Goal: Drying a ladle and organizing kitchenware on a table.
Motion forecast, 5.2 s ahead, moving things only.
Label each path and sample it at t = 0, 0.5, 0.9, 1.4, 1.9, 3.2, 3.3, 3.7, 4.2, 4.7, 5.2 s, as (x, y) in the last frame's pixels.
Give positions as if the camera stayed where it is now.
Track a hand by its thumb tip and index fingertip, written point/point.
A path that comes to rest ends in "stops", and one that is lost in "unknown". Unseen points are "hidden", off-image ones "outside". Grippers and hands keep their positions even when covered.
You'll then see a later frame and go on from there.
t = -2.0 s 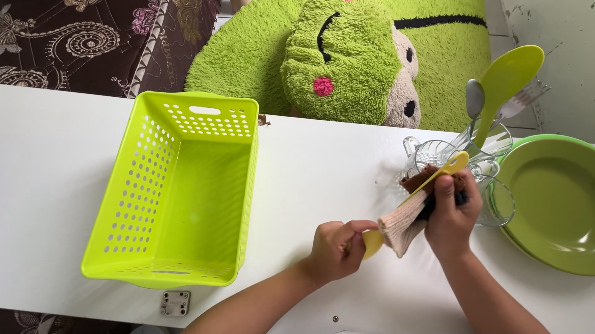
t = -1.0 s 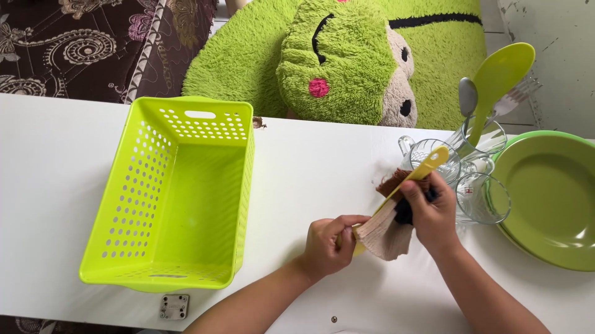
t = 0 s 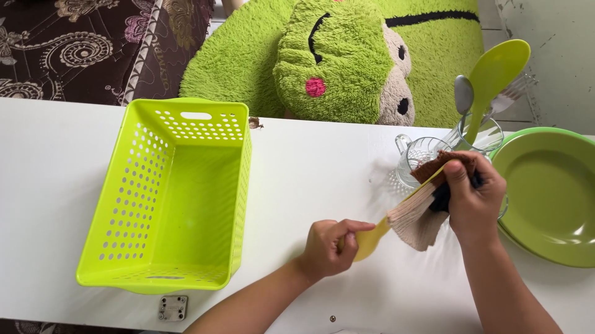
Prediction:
yellow plastic ladle: (392, 213) (396, 211) (404, 202) (410, 232) (379, 192) (333, 173) (328, 168) (336, 168) (328, 165) (332, 162) (315, 172)
beige and brown cloth: (425, 205) (389, 243) (394, 235) (437, 215) (392, 205) (344, 225) (335, 223) (340, 230) (336, 231) (341, 241) (365, 238)
left hand: (349, 229)/(369, 227) (353, 218)/(359, 218) (381, 267)/(386, 222) (379, 272)/(389, 253) (366, 228)/(371, 204) (325, 211)/(333, 181) (315, 205)/(328, 174) (322, 195)/(345, 174) (316, 189)/(338, 173) (319, 186)/(341, 172) (325, 188)/(326, 174)
right hand: (448, 165)/(445, 161) (420, 190)/(397, 185) (440, 177)/(406, 188) (450, 166)/(446, 156) (409, 184)/(419, 168) (347, 224)/(347, 199) (336, 239)/(339, 198) (347, 231)/(334, 206) (347, 233)/(333, 208) (344, 241)/(329, 213) (354, 234)/(353, 207)

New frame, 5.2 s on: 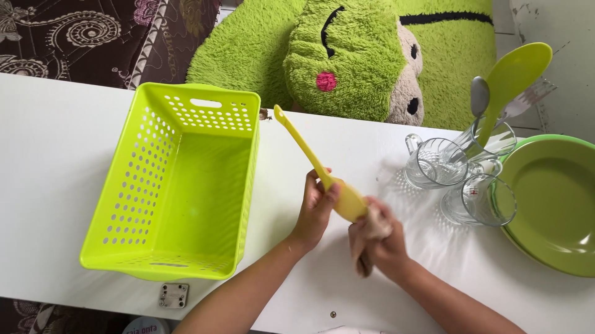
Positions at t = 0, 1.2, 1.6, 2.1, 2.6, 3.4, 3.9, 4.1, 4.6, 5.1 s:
yellow plastic ladle: (320, 170) (348, 177) (378, 190) (379, 196) (401, 213) (393, 196) (362, 176) (357, 174) (336, 176) (334, 178)
beige and brown cloth: (367, 237) (359, 239) (387, 214) (385, 216) (424, 205) (417, 204) (364, 247) (385, 224) (359, 246) (350, 247)
left hand: (330, 185)/(331, 172) (339, 197)/(354, 190) (366, 217)/(370, 205) (370, 230)/(375, 218) (382, 245)/(386, 237) (365, 212)/(355, 220) (328, 185)/(326, 195) (354, 202)/(355, 196) (335, 200)/(358, 191) (327, 195)/(354, 192)
right hand: (357, 233)/(356, 206) (349, 230)/(347, 210) (367, 204)/(378, 178) (374, 205)/(386, 185) (416, 195)/(427, 178) (404, 201)/(433, 161) (357, 233)/(357, 207) (381, 207)/(372, 209) (350, 232)/(356, 204) (334, 243)/(343, 210)

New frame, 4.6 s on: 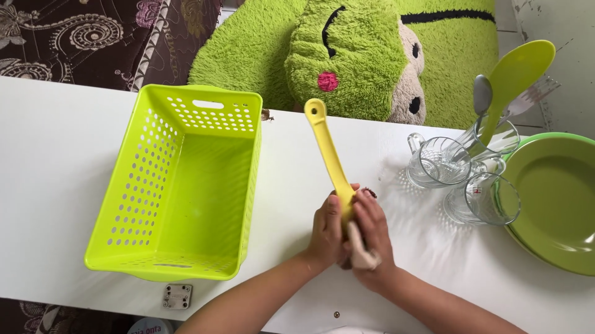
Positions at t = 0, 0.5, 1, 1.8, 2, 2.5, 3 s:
yellow plastic ladle: (337, 175) (335, 177) (335, 173) (327, 169) (334, 165) (345, 173) (348, 176)
beige and brown cloth: (360, 244) (351, 245) (346, 241) (369, 226) (378, 219) (352, 242) (358, 235)
left hand: (336, 199)/(359, 190) (328, 194)/(355, 192) (325, 183)/(350, 184) (343, 198)/(326, 164) (330, 190)/(343, 168) (327, 197)/(347, 171) (337, 201)/(351, 178)
right hand: (351, 231)/(357, 203) (335, 241)/(344, 209) (342, 240)/(335, 210) (354, 214)/(356, 208) (372, 211)/(394, 195) (346, 243)/(341, 223) (345, 234)/(346, 221)

